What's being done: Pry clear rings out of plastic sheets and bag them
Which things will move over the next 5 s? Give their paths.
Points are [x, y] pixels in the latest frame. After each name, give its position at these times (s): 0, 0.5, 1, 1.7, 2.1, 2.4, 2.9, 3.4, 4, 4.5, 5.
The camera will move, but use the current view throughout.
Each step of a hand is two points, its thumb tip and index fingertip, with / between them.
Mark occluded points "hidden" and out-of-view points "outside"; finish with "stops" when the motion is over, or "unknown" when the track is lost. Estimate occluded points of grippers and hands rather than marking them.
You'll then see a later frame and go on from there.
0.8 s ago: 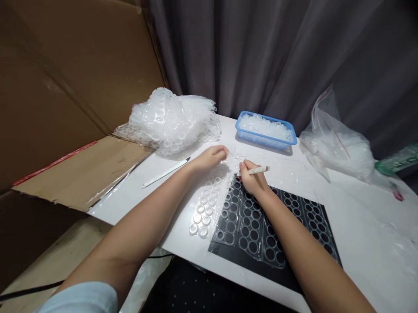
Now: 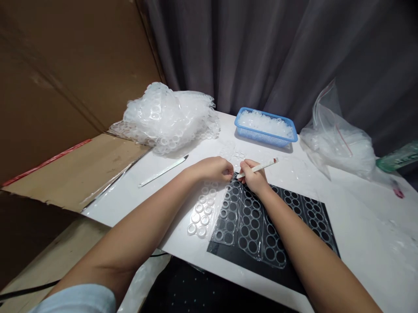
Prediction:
white pen-style craft knife: [257, 168] [255, 170] [258, 170] [252, 170] [252, 169] [297, 158] [257, 179] [254, 181] [254, 185] [252, 187] [252, 188]
small stack of clear rings: hidden hidden hidden hidden hidden [215, 157] [225, 177] [223, 175] [226, 184] [220, 180] [223, 195]
left hand: [229, 178]/[230, 180] [230, 178]/[228, 180] [228, 170]/[227, 171] [231, 184]/[226, 183] [221, 169]/[218, 172] [218, 165]/[218, 163] [227, 187]/[229, 187] [229, 182]/[226, 185] [227, 195]/[227, 193] [220, 189]/[221, 192] [221, 202]/[222, 203]
right hand: [240, 162]/[241, 173] [238, 165]/[243, 175] [239, 166]/[241, 177] [234, 170]/[239, 180] [234, 169]/[239, 179] [250, 155]/[253, 155] [238, 183]/[239, 186] [236, 185]/[236, 189] [235, 190]/[235, 196] [236, 192]/[236, 198] [236, 197]/[235, 203]

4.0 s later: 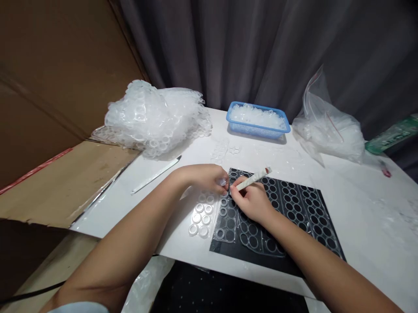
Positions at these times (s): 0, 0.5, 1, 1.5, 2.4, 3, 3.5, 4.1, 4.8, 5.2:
white pen-style craft knife: [251, 180] [249, 182] [250, 184] [247, 187] [246, 190] [245, 189] [244, 193] [236, 197] [274, 165] [259, 159]
small stack of clear rings: [223, 182] [216, 179] [221, 193] [221, 198] [215, 218] [220, 217] [209, 242] [219, 237] [266, 114] [279, 97]
left hand: [225, 194]/[225, 191] [217, 188]/[218, 190] [220, 201]/[220, 202] [222, 206]/[223, 203] [212, 223]/[211, 219] [219, 219]/[220, 217] [212, 245]/[213, 235] [216, 240]/[213, 239] [272, 119]/[264, 120] [278, 103]/[275, 102]
right hand: [233, 188]/[233, 193] [233, 189]/[234, 195] [234, 194]/[234, 200] [232, 196]/[232, 201] [231, 204]/[231, 210] [233, 204]/[233, 209] [230, 214]/[232, 220] [228, 219]/[230, 226] [258, 162]/[258, 164] [242, 160]/[244, 162]

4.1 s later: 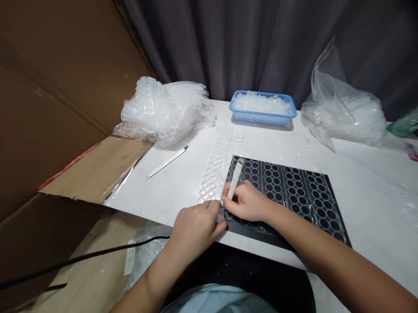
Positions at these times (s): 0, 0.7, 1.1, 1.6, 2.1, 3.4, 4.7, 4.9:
white pen-style craft knife: [234, 180] [273, 150] [259, 145] [262, 142] [262, 143] [261, 142] [236, 209] [242, 198]
small stack of clear rings: [219, 216] [264, 98] [283, 80] [280, 88] [279, 86] hidden hidden hidden
left hand: [216, 217]/[215, 217] [269, 103]/[263, 105] [282, 87]/[279, 86] [284, 87]/[281, 86] [281, 87]/[283, 84] unknown
right hand: [226, 199]/[229, 205] [256, 147]/[257, 150] [241, 146]/[243, 148] [242, 143]/[246, 149] [243, 147]/[247, 150] [244, 145]/[245, 148] [213, 211]/[221, 216] [215, 204]/[222, 211]

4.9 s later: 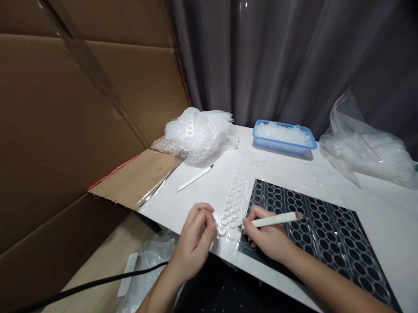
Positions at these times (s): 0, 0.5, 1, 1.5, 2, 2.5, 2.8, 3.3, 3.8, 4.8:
white pen-style craft knife: [271, 220] [264, 223] [268, 213] [264, 212] [264, 204] [266, 196] [264, 196] [268, 178] [263, 186] [262, 186]
left hand: [214, 224]/[213, 233] [233, 229]/[233, 230] [227, 215]/[221, 226] [222, 201]/[222, 207] [236, 208]/[237, 210] [232, 195]/[235, 192] [236, 200]/[239, 202] [232, 182]/[227, 192] [239, 193]/[239, 195] [238, 188]/[238, 191]
right hand: [243, 222]/[250, 230] [242, 220]/[249, 228] [244, 211]/[249, 219] [243, 209]/[247, 216] [244, 202]/[248, 209] [246, 193]/[249, 198] [245, 193]/[248, 198] [248, 183]/[252, 186] [245, 187]/[249, 190] [245, 188]/[248, 191]

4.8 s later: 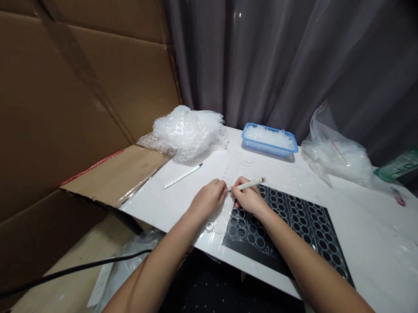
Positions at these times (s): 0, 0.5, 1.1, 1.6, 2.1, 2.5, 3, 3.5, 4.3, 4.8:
white pen-style craft knife: [248, 185] [250, 177] [244, 167] [249, 168] [252, 166] [250, 168] [253, 167] [249, 167] [250, 162] [253, 160]
left hand: [225, 187]/[225, 190] [228, 185]/[228, 184] [205, 145]/[209, 149] [228, 176]/[231, 178] [220, 155]/[218, 163] [230, 175]/[230, 176] [230, 161]/[225, 167] [227, 162]/[227, 166] [230, 162]/[231, 164] [229, 160]/[231, 155]
right hand: [231, 187]/[234, 190] [236, 181]/[237, 183] [233, 178]/[235, 178] [235, 174]/[237, 176] [237, 173]/[239, 172] [235, 171]/[238, 172] [238, 167]/[240, 170] [237, 168]/[239, 171] [238, 165]/[240, 167] [240, 159]/[242, 161]

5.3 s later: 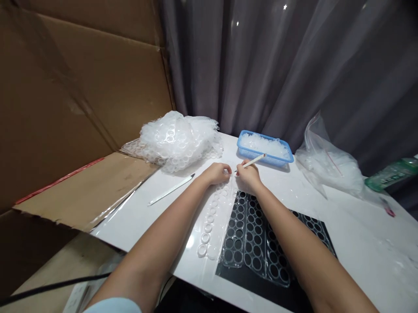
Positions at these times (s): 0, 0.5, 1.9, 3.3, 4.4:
white pen-style craft knife: [251, 162] [251, 166] [249, 166] [268, 147] [249, 162]
left hand: [228, 175]/[230, 174] [227, 174]/[229, 174] [232, 170]/[232, 170] [226, 158]/[225, 157] [229, 154]/[228, 157]
right hand: [238, 167]/[240, 169] [239, 169]/[240, 173] [237, 167]/[238, 170] [246, 146]/[246, 149] [240, 161]/[238, 167]

